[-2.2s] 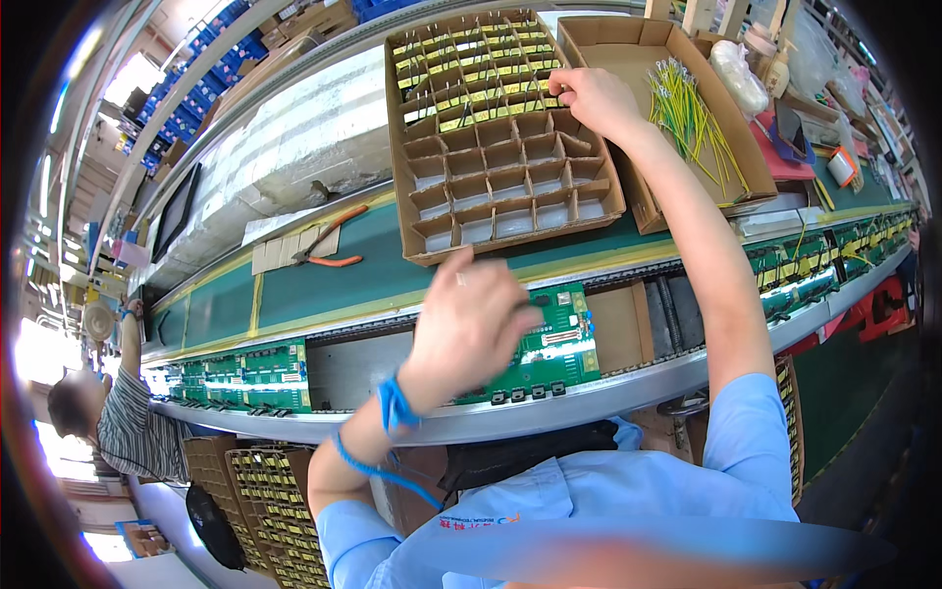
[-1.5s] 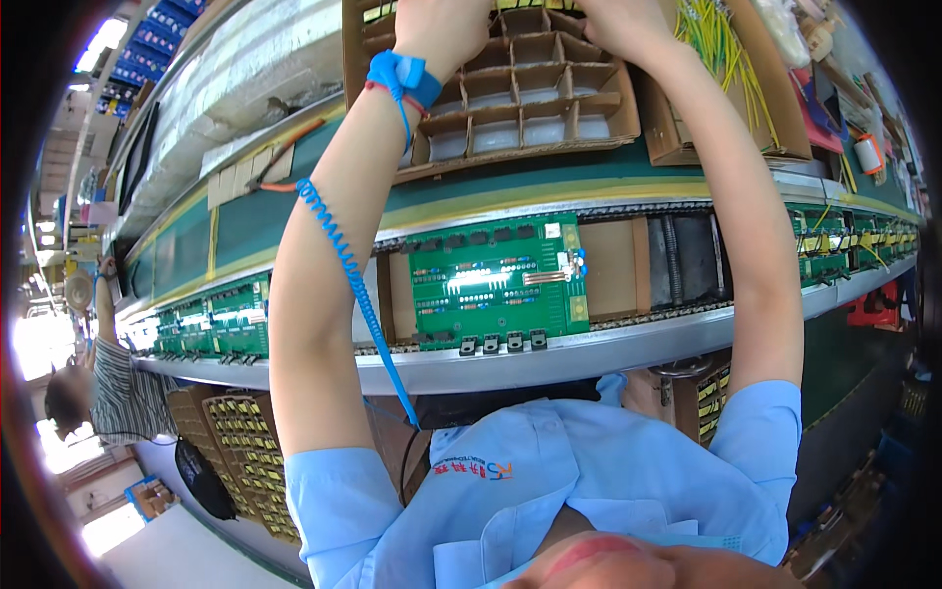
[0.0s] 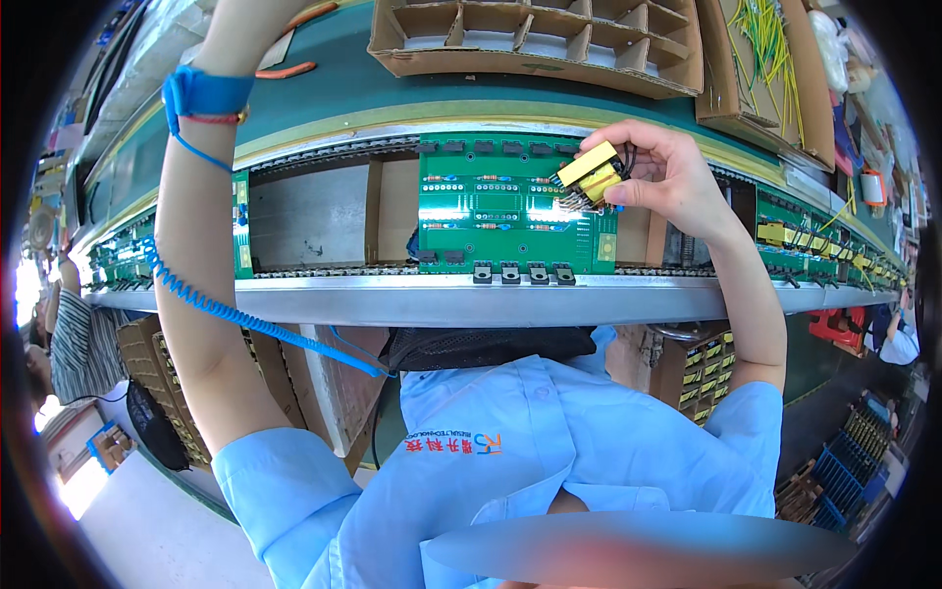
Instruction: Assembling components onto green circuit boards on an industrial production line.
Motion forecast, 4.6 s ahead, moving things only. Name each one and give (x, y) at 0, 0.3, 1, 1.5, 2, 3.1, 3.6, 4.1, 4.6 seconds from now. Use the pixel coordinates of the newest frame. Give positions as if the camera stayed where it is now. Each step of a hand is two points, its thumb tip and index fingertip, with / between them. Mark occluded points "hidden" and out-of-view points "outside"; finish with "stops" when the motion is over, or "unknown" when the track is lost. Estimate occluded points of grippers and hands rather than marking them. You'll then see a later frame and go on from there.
yellow and black transformer: (593, 174) (589, 182) (548, 201) (545, 198) (549, 202) (548, 197) (556, 199) (564, 209) (570, 214)
yellow and black transformer: hidden (342, 18) (294, 22) (339, 75) (450, 200) (476, 183) (480, 184) (475, 181) (464, 188)
right hand: (605, 197)/(580, 148) (606, 205)/(580, 156) (585, 211)/(569, 195) (576, 207)/(562, 188) (580, 213)/(566, 194) (578, 206)/(538, 173) (595, 210)/(549, 180) (598, 223)/(557, 189) (603, 223)/(562, 191)

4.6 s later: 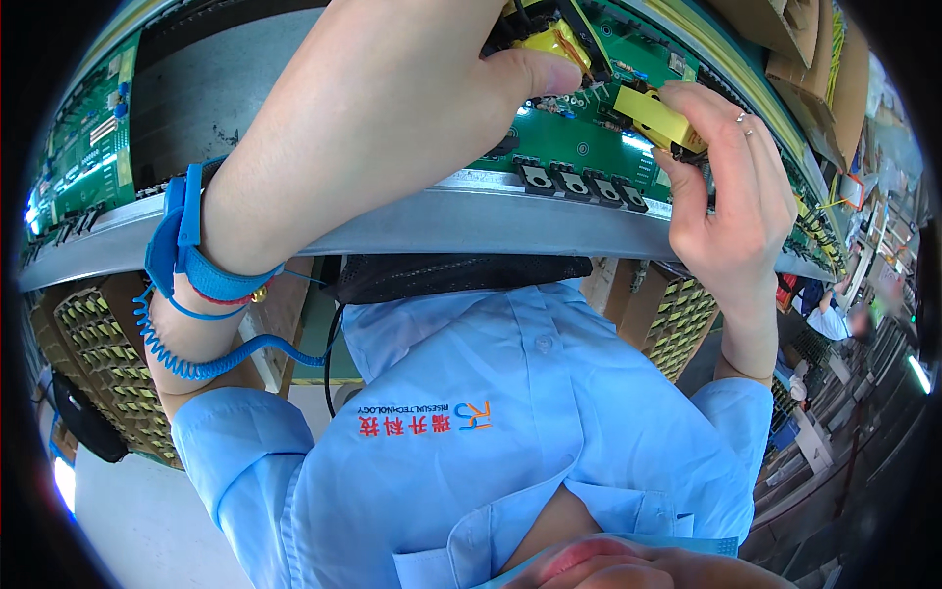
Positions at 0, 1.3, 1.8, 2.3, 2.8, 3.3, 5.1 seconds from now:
yellow and black transformer: (658, 121) (650, 109) (638, 118) (656, 137) (664, 153) (663, 164) (656, 114)
yellow and black transformer: (556, 37) (564, 34) (562, 73) (540, 144) (549, 168) (521, 193) (456, 42)
left hand: (566, 71)/outside (561, 62)/outside (532, 131)/(544, 33) (521, 184)/(512, 60) (511, 197)/(515, 78) (515, 214)/(517, 94) (466, 79)/outside
right hand: (684, 144)/(673, 93) (673, 140)/(664, 78) (650, 140)/(652, 97) (638, 157)/(632, 129) (629, 172)/(640, 138) (622, 183)/(642, 150) (799, 76)/(805, 75)

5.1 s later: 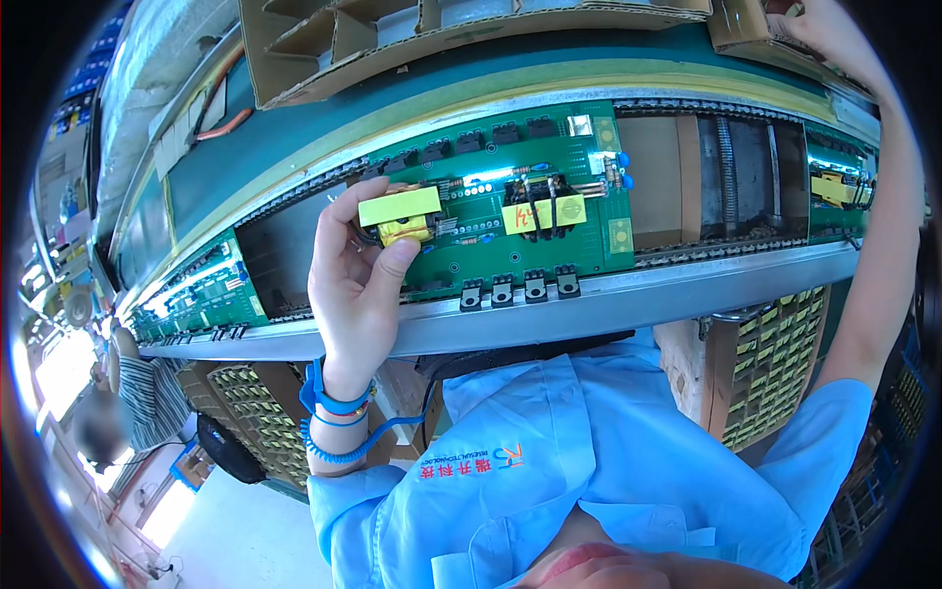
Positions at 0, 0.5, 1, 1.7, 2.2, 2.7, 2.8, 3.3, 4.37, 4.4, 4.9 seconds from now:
yellow and black transformer: (400, 215) (479, 204) (494, 211) (472, 208) (483, 219) (497, 214) (496, 213) (464, 220) stops
yellow wire with ring terminal: hidden hidden (824, 19) (679, 60) (704, 125) (683, 151) (677, 152) (686, 187) (737, 181) stops
left hand: (413, 241)/(382, 178) (450, 233)/(467, 166) (450, 234)/(471, 185) (464, 238)/(482, 181) (494, 249)/(500, 177) (527, 230)/(515, 181) (523, 235)/(515, 180) outside unknown
right hand: (770, 14)/(779, 5) outside unknown

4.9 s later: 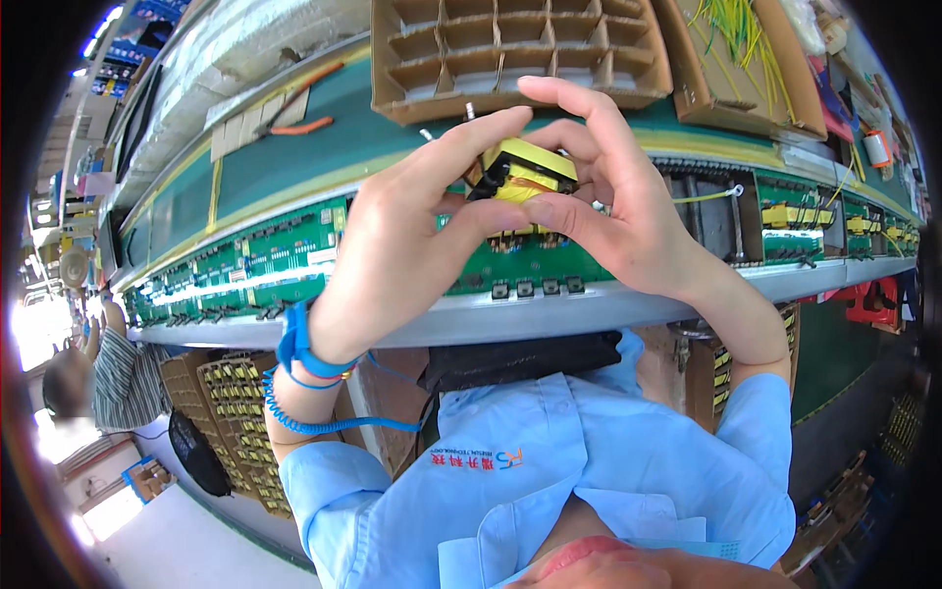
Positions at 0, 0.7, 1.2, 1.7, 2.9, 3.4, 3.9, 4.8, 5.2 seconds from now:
green circuit board: (533, 236) (533, 236) (533, 236) (533, 236) (673, 218) (806, 221) stops
green circuit board: (302, 258) (302, 258) (302, 258) (302, 258) (302, 258) (302, 258) (298, 264) (492, 231) (542, 227)
yellow and black transformer: (527, 177) (412, 218) (438, 228) (470, 235) (635, 216) (635, 216) hidden hidden hidden
left hand: (513, 218)/(513, 109) (409, 238)/(403, 190) (416, 251)/(432, 204) (438, 252)/(468, 205) (601, 251)/(647, 159) (644, 254)/(679, 167) (325, 259)/(295, 218) (495, 315)/(456, 238) (438, 151)/(443, 123)
right hand: (523, 211)/(524, 82) (563, 249)/(528, 201) (565, 249)/(526, 208) (568, 247)/(529, 208) (593, 344)/(566, 308) (664, 307)/(660, 270) (755, 299)/(741, 247) (750, 247)/(744, 220) outside

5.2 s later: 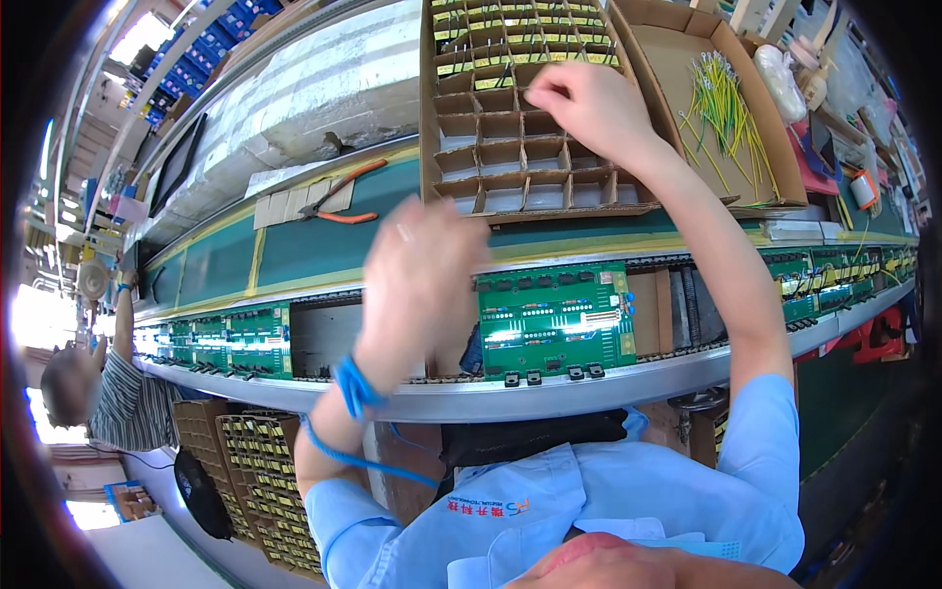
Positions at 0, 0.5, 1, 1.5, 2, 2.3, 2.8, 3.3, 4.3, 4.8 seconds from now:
yellow and black transformer: hidden hidden hidden (430, 260) (490, 319) (500, 322) (533, 322) (513, 315) (523, 322) (547, 325)
left hand: (470, 261)/(475, 238) (440, 73)/(439, 65) (442, 72)/(459, 36) (440, 277)/(429, 217) (489, 340)/(487, 296) (492, 342)/(497, 301) (510, 340)/(534, 303) (497, 336)/(513, 295) (503, 340)/(524, 300) (516, 342)/(536, 304)
right hand: (532, 100)/(540, 100) (476, 83)/(511, 80) (554, 5)/(564, 26) (561, 65)/(561, 50) (577, 97)/(573, 73) unknown

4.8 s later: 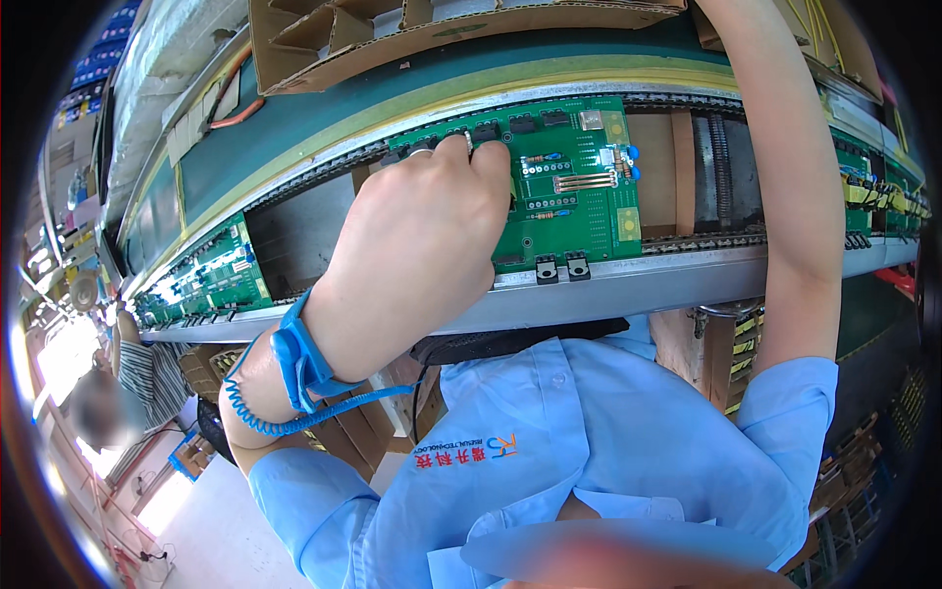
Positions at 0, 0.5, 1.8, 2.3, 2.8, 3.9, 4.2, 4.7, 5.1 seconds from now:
yellow and black transformer: (508, 191) (484, 173) (481, 195) stops
yellow and black transformer: hidden hidden hidden (622, 123) (606, 137) (553, 174) (550, 181) (546, 181) (542, 184)
yellow and black transformer: hidden hidden (245, 83) (277, 87) (251, 111) (386, 183) (380, 188) (374, 191) (423, 202)
left hand: (464, 219)/(487, 161) (481, 214)/(497, 159) (210, 69)/(207, 81) (280, 97)/(261, 45) (256, 125)/(222, 88) (397, 207)/(373, 139) (382, 211)/(365, 144) (373, 211)/(362, 156) (399, 228)/(406, 173)

